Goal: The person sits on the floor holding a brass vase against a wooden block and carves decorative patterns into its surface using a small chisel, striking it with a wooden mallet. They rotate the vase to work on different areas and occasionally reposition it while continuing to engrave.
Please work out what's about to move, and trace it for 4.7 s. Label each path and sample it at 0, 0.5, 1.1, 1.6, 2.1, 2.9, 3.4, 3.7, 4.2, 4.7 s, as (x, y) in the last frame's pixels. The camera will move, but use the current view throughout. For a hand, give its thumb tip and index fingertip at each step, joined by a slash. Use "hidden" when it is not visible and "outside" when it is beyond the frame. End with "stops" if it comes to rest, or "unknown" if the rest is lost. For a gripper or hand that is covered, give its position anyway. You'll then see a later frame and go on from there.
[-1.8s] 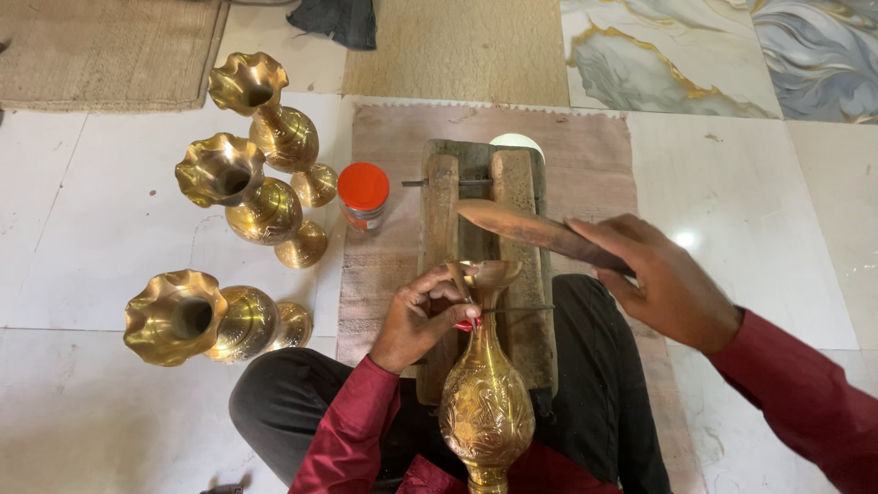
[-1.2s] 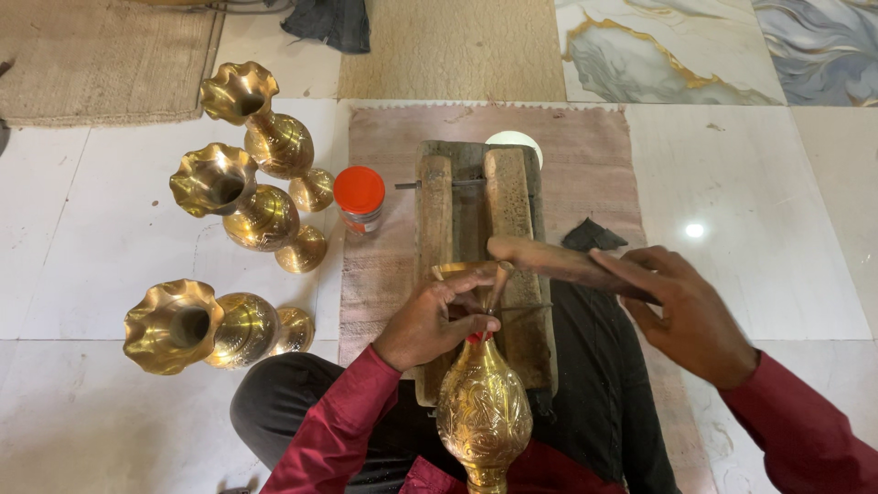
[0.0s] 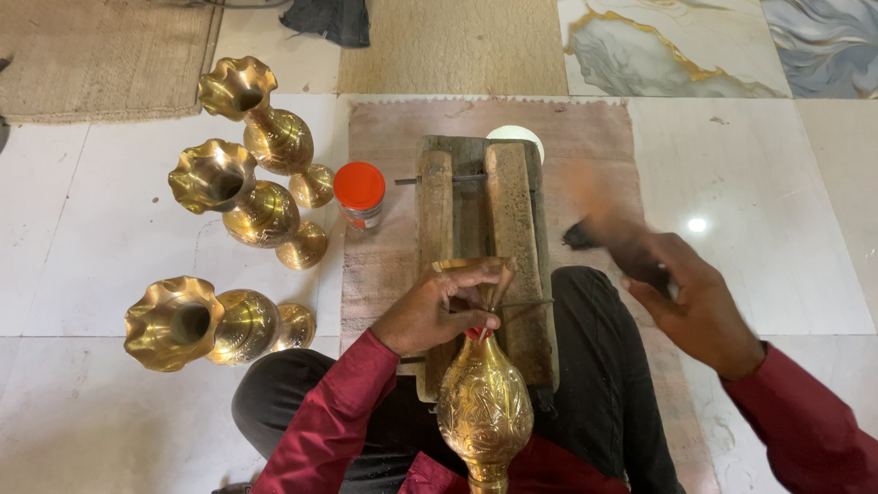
small metal chisel: (501, 290) (499, 290) (471, 288) (468, 288) (469, 289) (473, 290) (475, 275) (524, 297) (529, 301) (534, 301)
wooden mallet stick: (617, 233) (596, 259) (572, 243) (554, 177) (579, 193) (589, 196) (573, 279) (562, 302) (608, 287) (652, 284)
left hand: (494, 324)/(505, 273) (499, 321)/(510, 264) (483, 321)/(467, 284) (481, 319)/(463, 280) (483, 318)/(464, 275) (481, 318)/(465, 274) (480, 309)/(477, 258) (511, 324)/(532, 286) (513, 318)/(543, 286) (515, 322)/(544, 287)
right hand: (627, 285)/(632, 239) (624, 309)/(620, 246) (627, 261)/(578, 226) (594, 237)/(574, 168) (606, 238)/(585, 176) (606, 252)/(597, 186) (588, 329)/(589, 267) (583, 351)/(583, 295) (604, 347)/(625, 291) (639, 335)/(657, 279)

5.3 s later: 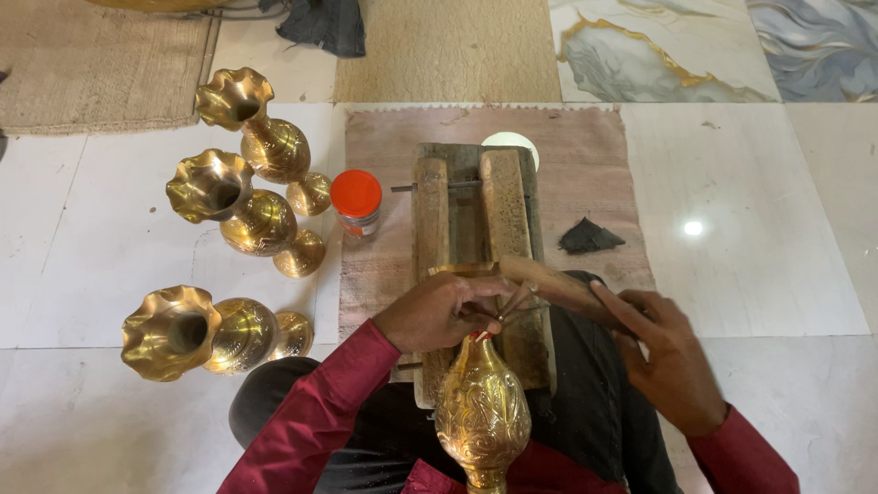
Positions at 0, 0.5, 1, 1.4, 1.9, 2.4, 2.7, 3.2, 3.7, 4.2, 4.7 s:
small metal chisel: (510, 306) (503, 309) (503, 309) (495, 293) (495, 292) (496, 292) (498, 293) (498, 293) (480, 294) stops
wooden mallet stick: (569, 292) (630, 265) (614, 271) (575, 281) (599, 231) (602, 238) (604, 247) (585, 259) (578, 265) (579, 244) (573, 239)
left hand: (497, 332)/(520, 296) (494, 327)/(516, 292) (493, 331)/(510, 292) (497, 323)/(501, 276) (499, 318)/(497, 265) (493, 323)/(500, 273) (492, 322)/(498, 275) (495, 323)/(506, 276) (482, 323)/(488, 279) stops
right hand: (619, 335)/(597, 285) (646, 306)/(648, 252) (635, 310)/(611, 277) (611, 324)/(595, 268) (618, 284)/(616, 225) (616, 282)/(610, 223) (620, 286)/(614, 242) (629, 288)/(609, 240) (620, 293)/(593, 243) (632, 263)/(587, 222) (625, 260)/(594, 214)

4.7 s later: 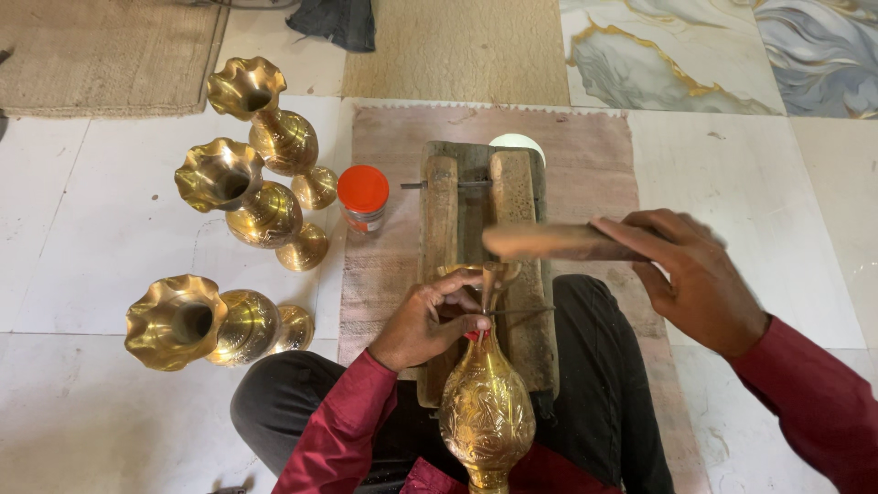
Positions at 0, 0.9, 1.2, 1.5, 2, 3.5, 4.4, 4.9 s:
small metal chisel: (487, 295) (485, 295) (477, 293) (403, 290) (393, 330) (490, 295) stops
wooden mallet stick: (579, 243) (595, 244) (597, 270) (586, 307) (532, 366) (573, 264) (584, 260) (590, 255)
left hand: (485, 324)/(490, 276) (484, 324)/(494, 284) (481, 319)/(493, 293) (423, 309)/(410, 284) (421, 338)/(395, 317) (488, 325)/(488, 274) (492, 325)/(500, 276) (492, 325)/(504, 278)
right hand: (630, 266)/(601, 219) (643, 263)/(617, 216) (642, 281)/(597, 251) (598, 362)/(593, 327) (511, 423)/(512, 389) (616, 293)/(588, 238) (630, 288)/(603, 236) (630, 284)/(612, 233)

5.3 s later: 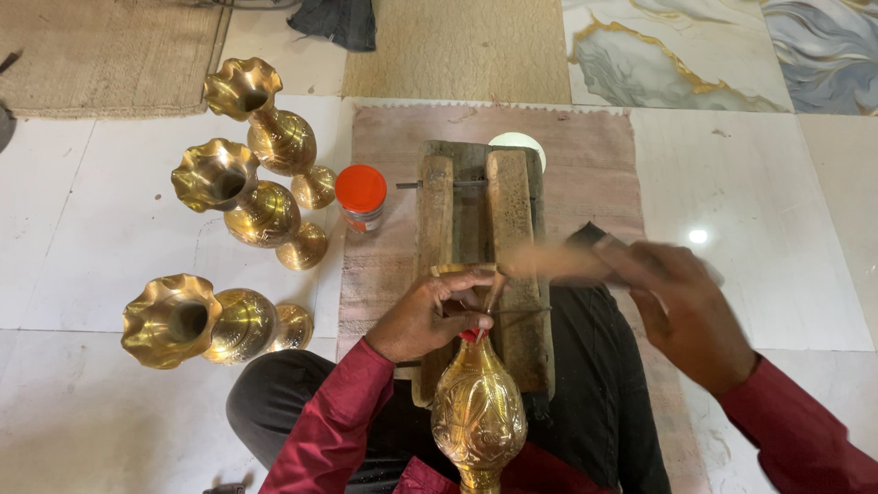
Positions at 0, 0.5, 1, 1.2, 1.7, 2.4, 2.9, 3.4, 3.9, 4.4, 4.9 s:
small metal chisel: (491, 298) (381, 315) (444, 294) (482, 290) (488, 290) (498, 291) (500, 291) (502, 292) (505, 294) stops
wooden mallet stick: (590, 265) (583, 342) (580, 342) (584, 311) (580, 269) (600, 242) (601, 254) (583, 266) (591, 269) (609, 254) (619, 245)
left hand: (487, 326)/(499, 281) (401, 326)/(373, 293) (456, 318)/(447, 278) (484, 321)/(486, 281) (487, 323)/(489, 278) (502, 320)/(496, 302) (498, 322)/(502, 275) (497, 325)/(499, 279) (503, 327)/(511, 282) stops
right hand: (629, 293)/(610, 248) (562, 386)/(566, 357) (575, 386)/(569, 352) (599, 360)/(601, 310) (611, 310)/(602, 252) (610, 292)/(600, 237) (610, 298)/(606, 240) (614, 299)/(597, 245) (623, 302)/(606, 250) (626, 299)/(615, 246) (626, 293)/(621, 245)

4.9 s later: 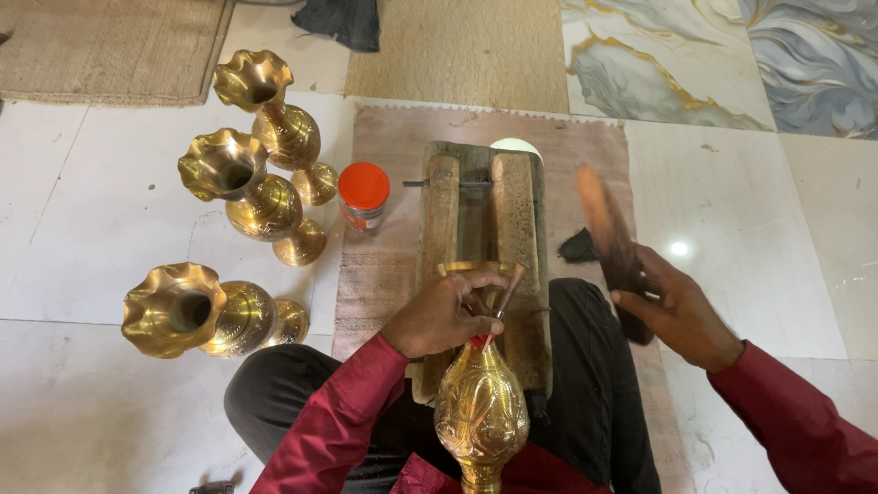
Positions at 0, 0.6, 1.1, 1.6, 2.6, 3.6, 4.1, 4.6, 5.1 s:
engraved brass vase with plain round end: (480, 395) (482, 394) (482, 395) (482, 395) (483, 395) (464, 376) (464, 375) (461, 391) (462, 401)
small metal chisel: (508, 296) (504, 297) (501, 298) (497, 299) (497, 299) (386, 321) (390, 327) (444, 282) (492, 299)
wooden mallet stick: (613, 251) (595, 265) (610, 252) (622, 241) (612, 234) (524, 382) (513, 380) (562, 353) (581, 302)
left hand: (501, 332)/(508, 287) (498, 331)/(510, 285) (498, 331)/(508, 286) (492, 329)/(503, 286) (491, 332)/(500, 289) (411, 331)/(378, 303) (416, 341)/(381, 306) (456, 310)/(447, 274) (485, 329)/(490, 286)
right hand: (619, 298)/(616, 251) (623, 295)/(613, 245) (629, 296)/(617, 242) (626, 289)/(622, 235) (616, 288)/(607, 232) (480, 438)/(518, 413) (501, 420)/(491, 410) (558, 386)/(549, 380) (599, 354)/(599, 302)

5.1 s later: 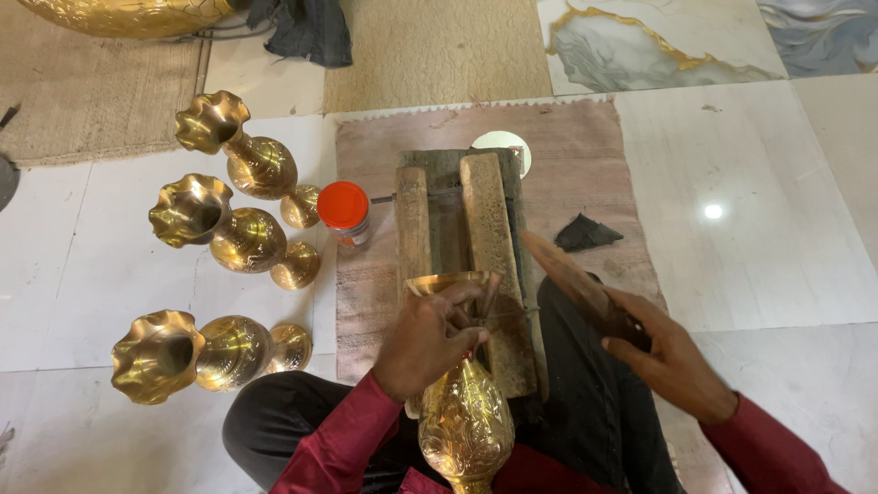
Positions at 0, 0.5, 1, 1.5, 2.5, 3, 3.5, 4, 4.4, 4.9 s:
wooden mallet stick: (584, 291) (572, 260) (567, 274) (570, 272) (582, 264) (591, 264) (589, 257) (585, 277) (595, 258) (600, 268)
right hand: (608, 344)/(604, 289) (597, 309)/(591, 260) (597, 309)/(580, 258) (600, 311)/(586, 262) (597, 312)/(590, 258) (601, 313)/(593, 259) (603, 308)/(594, 254) (609, 307)/(603, 255) (609, 306)/(598, 257) (613, 301)/(607, 247)

